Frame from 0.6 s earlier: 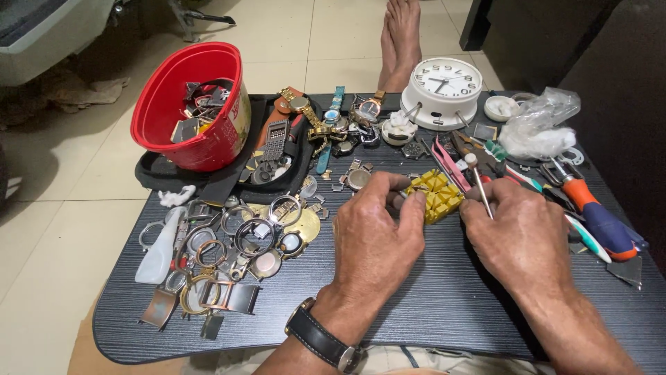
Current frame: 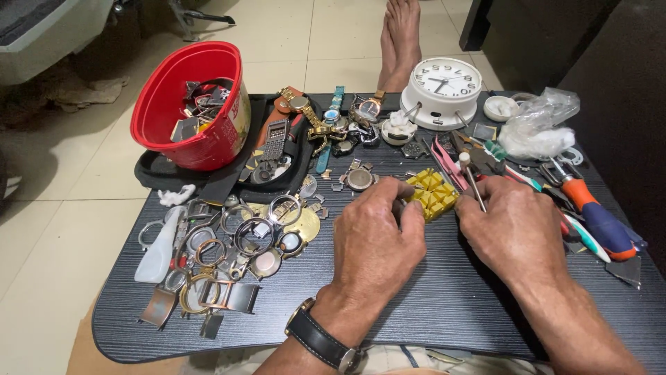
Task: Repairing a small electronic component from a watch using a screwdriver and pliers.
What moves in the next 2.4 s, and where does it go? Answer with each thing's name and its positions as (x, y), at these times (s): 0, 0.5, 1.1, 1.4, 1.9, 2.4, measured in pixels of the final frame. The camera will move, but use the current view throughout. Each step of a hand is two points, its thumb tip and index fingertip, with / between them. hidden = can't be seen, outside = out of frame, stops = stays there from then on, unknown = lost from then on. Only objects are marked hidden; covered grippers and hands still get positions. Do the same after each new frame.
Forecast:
small watchmaker's hammer: (475, 186) (478, 186) (471, 186) (475, 187) (500, 191) (457, 208)
long thin metal rod tool: hidden (478, 223) (487, 229) (491, 233) (494, 231) (458, 250)
left hand: (410, 207)/(410, 199) (408, 208)/(410, 199) (408, 209)/(408, 201) (408, 209)/(407, 201) (401, 206)/(401, 199) (424, 200)/(419, 214)
right hand: (468, 203)/(474, 207) (470, 202)/(481, 217) (463, 205)/(469, 208) (471, 205)/(477, 215) (486, 205)/(478, 224) (446, 224)/(439, 239)

